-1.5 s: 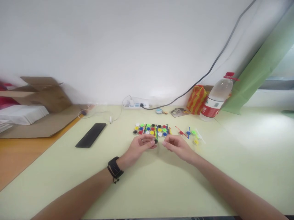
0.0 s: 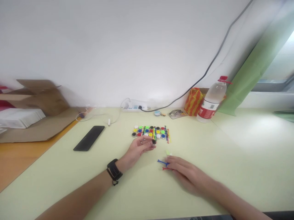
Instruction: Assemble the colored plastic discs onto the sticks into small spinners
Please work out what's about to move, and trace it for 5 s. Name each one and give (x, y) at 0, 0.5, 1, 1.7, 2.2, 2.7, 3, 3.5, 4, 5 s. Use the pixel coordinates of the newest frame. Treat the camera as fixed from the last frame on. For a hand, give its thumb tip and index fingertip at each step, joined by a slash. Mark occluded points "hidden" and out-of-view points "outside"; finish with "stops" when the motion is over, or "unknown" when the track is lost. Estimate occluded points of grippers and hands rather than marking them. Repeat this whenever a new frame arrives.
black spinner: (154, 142) (161, 153) stops
green spinner: hidden (163, 165) (159, 161) (156, 158) stops
blue spinner: (166, 163) (158, 171) (155, 164) (151, 159) stops
red spinner: (168, 169) (166, 173) (164, 165) (161, 162) stops
yellow spinner: hidden (177, 173) (174, 164) stops
white spinner: hidden (170, 165) (167, 159) (167, 159) hidden hidden hidden hidden hidden hidden
clear plastic bag: hidden hidden hidden hidden hidden hidden hidden (160, 99) (157, 110) (155, 124)
left hand: (153, 143)/(153, 140) (160, 156)/(158, 155) (164, 171)/(169, 154) (156, 154)/(159, 144) (153, 111)/(155, 107) (151, 106)/(152, 102) (152, 102)/(153, 97) (151, 94)/(146, 95) (146, 111)/(146, 102) (143, 123)/(145, 120)
right hand: (178, 174)/(166, 169) (168, 175)/(165, 154) (165, 167)/(161, 151) (172, 155)/(168, 145) (174, 114)/(169, 112) (181, 113)/(177, 112) (181, 114)/(177, 112) (174, 105)/(173, 95) (169, 112)/(164, 107) (166, 125)/(163, 121)

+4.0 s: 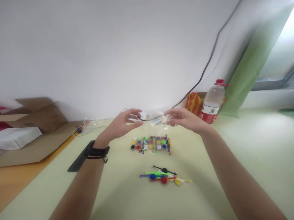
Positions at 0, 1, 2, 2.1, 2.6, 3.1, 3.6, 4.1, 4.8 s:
clear plastic bag: (155, 121) (154, 136) (158, 141) (158, 142) (154, 134) (154, 129) (153, 127) stops
left hand: (143, 123)/(143, 113) (142, 136)/(143, 132) (148, 137)/(146, 140) (147, 136)/(145, 139) (143, 130)/(141, 135) (146, 135)/(147, 127) (145, 135)/(145, 121) (147, 128)/(146, 129) (146, 128)/(148, 125)
right hand: (167, 123)/(163, 116) (167, 137)/(163, 132) (169, 136)/(167, 136) (169, 136)/(168, 136) (172, 130)/(165, 122) (169, 132)/(163, 120) (170, 130)/(164, 119) (169, 119)/(171, 115) (162, 119)/(165, 123)

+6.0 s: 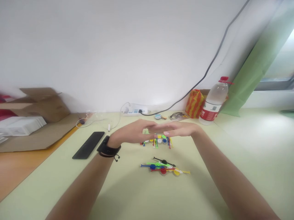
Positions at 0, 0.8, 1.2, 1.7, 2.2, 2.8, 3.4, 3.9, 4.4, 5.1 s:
black spinner: (164, 162) (164, 162) (164, 162) (164, 162) (164, 162) (167, 119) (166, 111) (161, 121) (157, 126) (139, 134)
clear plastic bag: (155, 130) (161, 123) (159, 125) (151, 126) (144, 128) (144, 131) (148, 131) (148, 131) (149, 131) (143, 129)
left hand: (159, 136)/(154, 135) (167, 138)/(167, 112) (161, 134)/(168, 116) (149, 135)/(150, 118) (146, 133)/(150, 121) (144, 129)/(151, 124) (148, 133)/(157, 126) (148, 131)/(158, 124) (151, 133)/(160, 125) (144, 126)/(152, 121)
right hand: (163, 136)/(150, 130) (168, 107)/(153, 119) (164, 109)/(156, 121) (162, 122)/(162, 127) (156, 162)/(157, 161) (174, 113)/(174, 112) (175, 111)/(175, 110) (173, 117)/(170, 117) (166, 120)/(163, 120) (151, 167)/(151, 164)

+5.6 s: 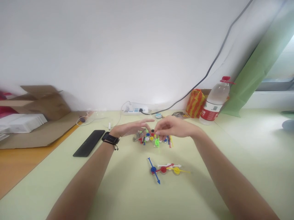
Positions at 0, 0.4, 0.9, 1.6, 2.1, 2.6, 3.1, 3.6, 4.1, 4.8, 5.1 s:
black spinner: (139, 133) (143, 135) (143, 135) (147, 134) hidden hidden hidden (141, 121) (145, 120) (148, 126) (150, 129)
green spinner: (157, 142) (178, 115) (165, 108) (158, 123) (154, 128) (154, 128) (155, 128) (143, 119) (145, 119) (149, 126) (152, 129)
blue spinner: (153, 169) (153, 169) (153, 169) (153, 169) (153, 169) (153, 169) (153, 169) (153, 169) (157, 171) (149, 134) (173, 107)
clear plastic bag: (144, 128) (148, 131) (149, 130) (151, 130) (151, 130) (151, 131) (155, 127) (148, 120) (154, 120) (156, 130) (159, 131)
left hand: (146, 125)/(155, 121) (148, 126)/(158, 123) (148, 125)/(158, 122) (152, 128)/(160, 123) (155, 128)/(163, 125) (153, 132)/(162, 125) (154, 120)/(162, 130) (145, 115)/(145, 116) (152, 124)/(152, 121) (154, 134)/(154, 131) (158, 139)/(160, 133)
right hand: (157, 136)/(156, 137) (178, 103)/(178, 106) (174, 105)/(174, 108) (160, 117)/(162, 119) (158, 120)/(159, 120) unknown

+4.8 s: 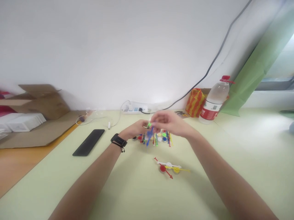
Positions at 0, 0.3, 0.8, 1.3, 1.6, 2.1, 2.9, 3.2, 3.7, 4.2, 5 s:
black spinner: (148, 125) (150, 128) (150, 126) (147, 123) (145, 121) (145, 123) (148, 125) (148, 125) (147, 124) (144, 119) (148, 125)
green spinner: (149, 125) (152, 128) (152, 126) (149, 122) (147, 120) (147, 122) (150, 125) (150, 124) (149, 123) (146, 118) (149, 124)
blue spinner: (150, 134) (173, 106) (169, 119) (161, 124) (156, 128) (157, 130) (158, 134) (159, 133) (158, 131) (157, 125) hidden
red spinner: (163, 168) (163, 168) (163, 168) (163, 168) (163, 169) (155, 130) (165, 116) (164, 122) (160, 128) (159, 123) (160, 128)
yellow spinner: (176, 169) (176, 169) (176, 169) (176, 169) (176, 169) (176, 169) (176, 169) (176, 169) (176, 169) (176, 169) (165, 115)
white spinner: (169, 165) (169, 165) (169, 165) (169, 165) (169, 165) (169, 165) (169, 165) (169, 165) (169, 165) (167, 167) (171, 109)
clear plastic bag: (156, 130) (159, 130) (159, 128) (156, 124) (154, 121) (153, 124) (157, 127) (157, 127) (156, 125) (155, 119) (156, 126)
left hand: (154, 134)/(154, 131) (158, 139)/(160, 132) (158, 136)/(159, 128) unknown
right hand: (152, 126)/(153, 126) (175, 102)/(177, 103) (171, 113)/(169, 113) (167, 128)/(167, 131) (159, 162)/(160, 161) (160, 126)/(159, 127) (173, 112)/(171, 112) (170, 117)/(167, 118) (174, 115)/(175, 119) (174, 175)/(168, 166) (171, 113)/(173, 113)

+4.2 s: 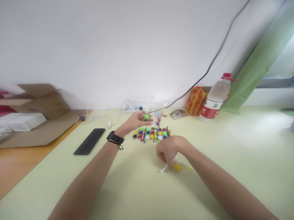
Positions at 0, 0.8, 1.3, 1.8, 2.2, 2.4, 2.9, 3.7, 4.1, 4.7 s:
black spinner: (144, 117) (148, 123) (151, 124) (150, 123) (151, 131) (152, 137) (154, 152) (153, 153) (152, 153) (157, 152)
green spinner: (147, 117) (149, 122) (152, 123) (152, 121) (154, 124) (153, 133) (155, 152) (154, 150) (151, 151) (157, 150)
blue spinner: (157, 123) hidden hidden hidden hidden (169, 137) (165, 159) hidden hidden (168, 158)
red spinner: (159, 121) (161, 126) (165, 128) (164, 125) (167, 126) (166, 131) (167, 159) (166, 158) (167, 157) (169, 159)
yellow spinner: (177, 167) (165, 113) (165, 112) (158, 126) (160, 127) (159, 131) (164, 154) (161, 155) (159, 155) (163, 157)
white spinner: (168, 165) (172, 107) (169, 108) hidden hidden hidden (167, 151) (165, 152) (163, 152) (167, 152)
clear plastic bag: (155, 117) (156, 124) (159, 124) (159, 124) (161, 126) (162, 133) (162, 153) (162, 150) (161, 149) (164, 150)
left hand: (153, 125)/(152, 118) (155, 130)/(154, 125) (158, 132)/(157, 125) (158, 131)/(157, 123) (160, 132)/(161, 121) (159, 140)/(163, 131) (164, 160)/(165, 152) (165, 159)/(165, 147) (164, 160)/(165, 146) (164, 161)/(165, 151)
right hand: (175, 173)/(168, 164) (172, 111)/(174, 111) (166, 108)/(169, 110) (165, 109)/(166, 113) (169, 113)/(167, 115) (166, 124)/(164, 127) (170, 139)/(169, 139) (172, 146)/(175, 128) (172, 141)/(170, 129) (171, 135)/(172, 133)

